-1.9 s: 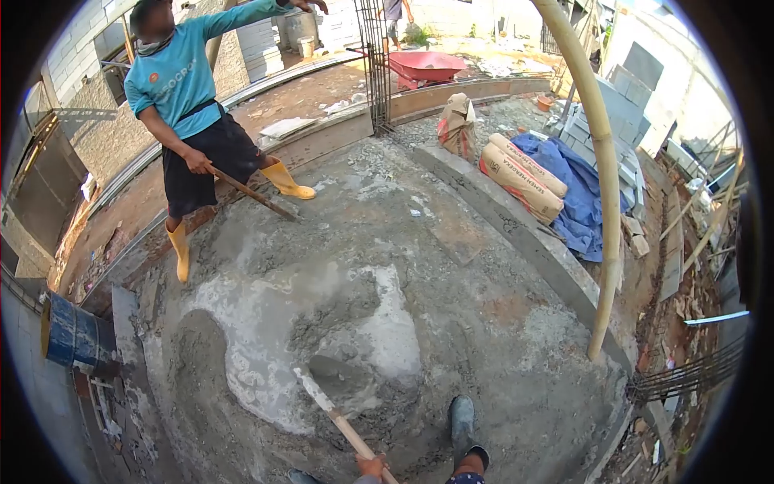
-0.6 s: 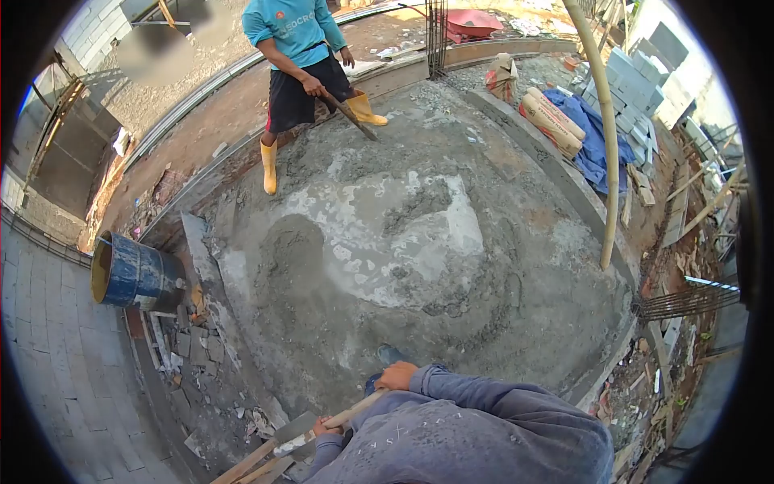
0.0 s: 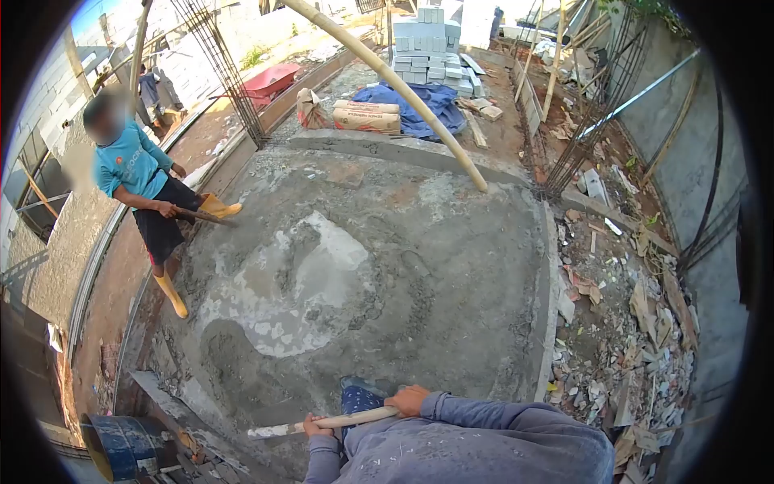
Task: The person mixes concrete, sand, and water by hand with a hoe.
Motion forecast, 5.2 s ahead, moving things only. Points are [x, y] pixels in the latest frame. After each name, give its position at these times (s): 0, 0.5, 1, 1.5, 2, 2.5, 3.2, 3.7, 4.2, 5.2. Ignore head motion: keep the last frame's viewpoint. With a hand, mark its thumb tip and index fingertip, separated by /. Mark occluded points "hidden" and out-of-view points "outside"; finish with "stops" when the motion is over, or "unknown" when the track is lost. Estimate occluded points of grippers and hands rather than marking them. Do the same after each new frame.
hoe with pale wooden handle: [302, 427] [371, 362] [470, 398] [470, 369] [470, 340] [469, 313] [448, 317] stops
left hand: [307, 413]/[311, 418] [374, 374]/[373, 373] [293, 452]/[293, 450] [316, 377]/[317, 376] [333, 361]/[334, 361] [359, 382]/[358, 381] [348, 368]/[349, 368] [360, 376]/[362, 377] [363, 379]/[364, 380] [338, 369]/[327, 369]
right hand: [397, 416]/[391, 408] [427, 419]/[428, 404] [464, 425]/[469, 424] [450, 416]/[456, 414] [469, 374]/[473, 372] [486, 338]/[486, 336] [448, 329]/[451, 326] [455, 334]/[460, 331] [465, 338]/[470, 335] [462, 335]/[468, 332]

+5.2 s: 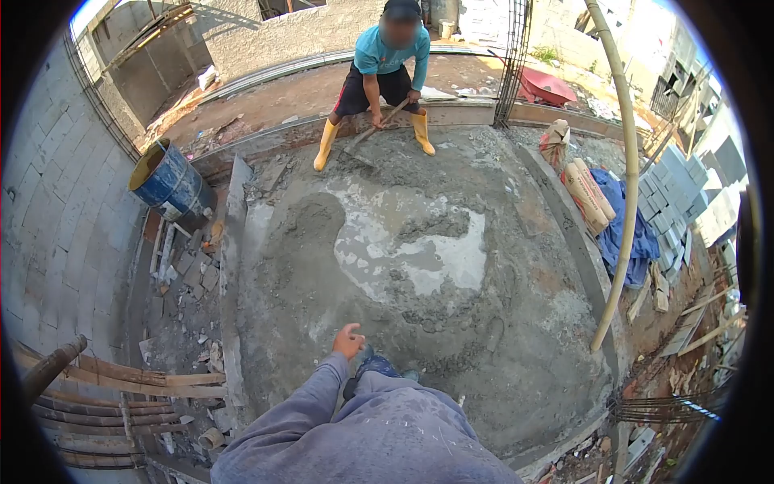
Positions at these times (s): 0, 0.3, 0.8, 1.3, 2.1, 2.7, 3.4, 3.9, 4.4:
hoe with pale wooden handle: [461, 402] [460, 399] [461, 395] [448, 377] [280, 313] [259, 266] [318, 278] [374, 261] [314, 281]
left hand: [358, 334]/[352, 325] [109, 287]/[66, 334] [350, 349]/[344, 331] [327, 359]/[325, 357] [294, 311]/[291, 320] [273, 271]/[267, 275] [331, 290]/[329, 293] [387, 267]/[387, 270] [325, 285]/[325, 288]
right hand: [446, 420]/[452, 424] [446, 428]/[452, 431] [451, 425]/[457, 430] [457, 413]/[466, 415] [326, 340]/[326, 328] [284, 287]/[285, 282] [329, 299]/[336, 298] [423, 281]/[425, 277] [366, 310]/[365, 305]

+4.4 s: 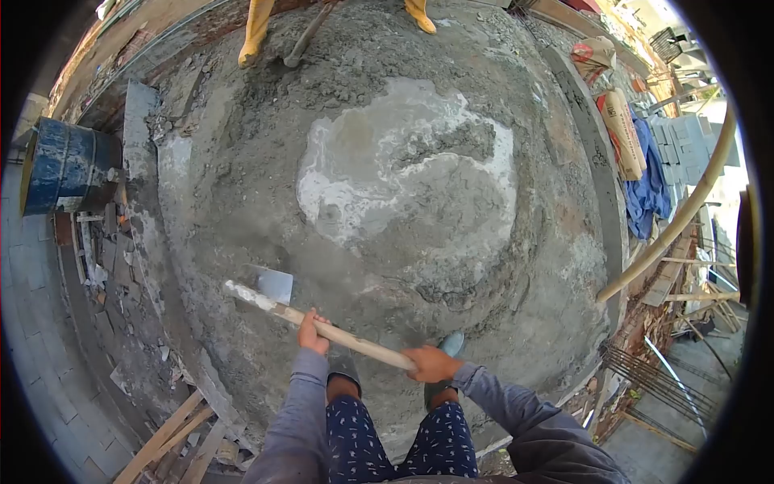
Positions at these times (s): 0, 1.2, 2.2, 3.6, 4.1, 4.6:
hoe with pale wooden handle: [296, 318] [377, 353] [494, 321] [364, 343] [449, 363] [531, 311]
left hand: [313, 308]/[314, 316] [411, 371]/[396, 372] [505, 303]/[508, 311] [406, 364]/[390, 366] [476, 363]/[473, 364] [500, 295]/[500, 299]
right hand: [410, 375]/[402, 359] [429, 401]/[429, 389] [591, 326]/[587, 320] [423, 396]/[421, 380] [497, 391]/[495, 381] [604, 319]/[597, 311]

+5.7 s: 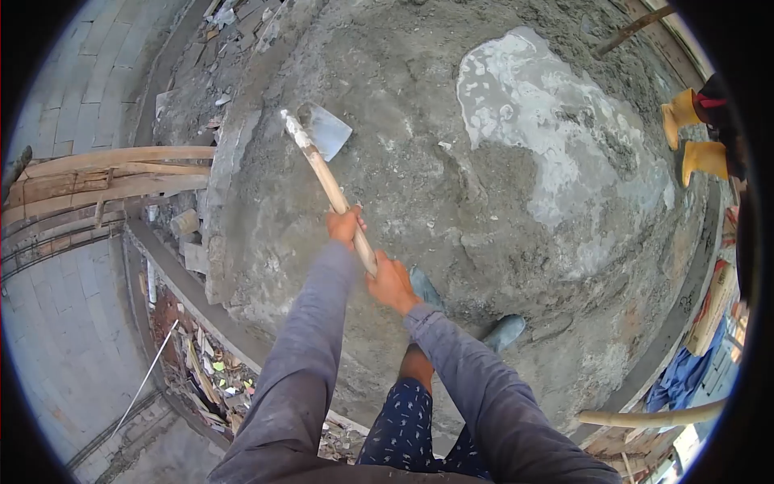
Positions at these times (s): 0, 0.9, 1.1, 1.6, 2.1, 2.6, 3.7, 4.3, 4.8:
hoe with pale wooden handle: [324, 177] [476, 301] [485, 302] [588, 224] [402, 218] [349, 152] [515, 292] [605, 257] [406, 254]
left hand: [360, 206]/[354, 209] [500, 341]/[486, 335] [509, 334]/[505, 335] [584, 207]/[581, 215] [421, 211]/[417, 219] [378, 184]/[364, 185] [525, 310]/[521, 310] [613, 248]/[612, 256] [420, 255]/[418, 261]
right hand: [370, 277]/[377, 257] [498, 388]/[505, 375] [504, 386]/[508, 374] [682, 300]/[680, 284] [494, 342]/[499, 324] [385, 235]/[393, 223] [529, 373]/[532, 364] [664, 339]/[664, 326] [478, 359]/[479, 341]

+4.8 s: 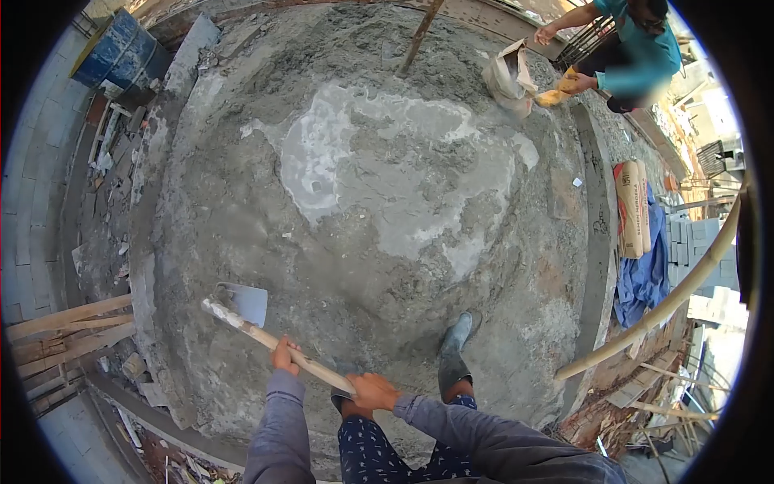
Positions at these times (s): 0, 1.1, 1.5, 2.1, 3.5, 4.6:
hoe with pale wooden handle: [269, 340] [401, 353] [486, 317] [411, 336] [416, 361] [470, 302]
left hand: [286, 335]/[288, 340] [431, 366]/[429, 367] [458, 297]/[461, 305] [409, 320]/[410, 331] [451, 382]/[447, 385] [472, 283]/[475, 293]
right hand: [356, 395]/[352, 381] [442, 404]/[446, 397] [576, 343]/[568, 331] [517, 385]/[510, 371] [465, 410]/[468, 399] [577, 318]/[575, 311]

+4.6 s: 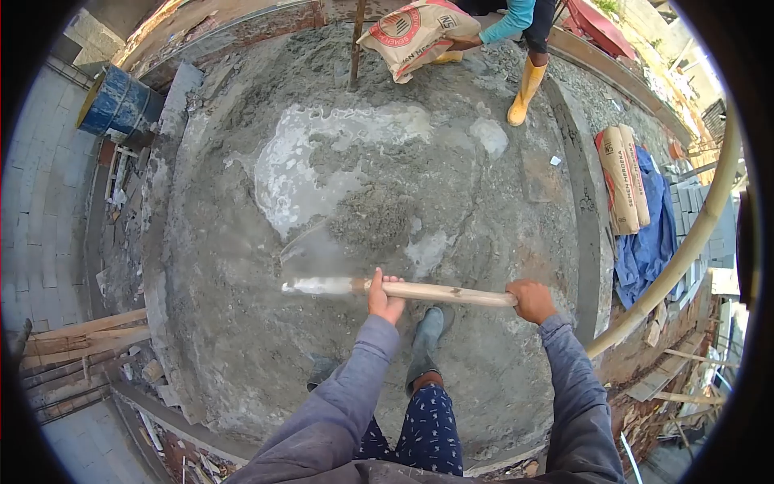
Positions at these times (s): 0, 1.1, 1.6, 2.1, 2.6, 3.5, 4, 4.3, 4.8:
hoe with pale wooden handle: [373, 288] [221, 436] [195, 412] [202, 414] [203, 425] [203, 424] [195, 422] [200, 429] [217, 426]
left hand: [377, 271]/[381, 280] [212, 416]/[217, 419] [193, 378]/[197, 384] [202, 380]/[209, 384] [201, 393]/[210, 396] [206, 389]/[209, 394] [196, 388]/[199, 393] [200, 396]/[206, 401] [226, 405]/[232, 407]
right hand: [514, 304]/[510, 296] [251, 438]/[242, 429] [251, 452]/[246, 441] [256, 454]/[252, 444] [233, 450]/[223, 438] [237, 466]/[231, 454] [228, 460]/[219, 447] [224, 457]/[214, 445] [238, 461]/[236, 444]

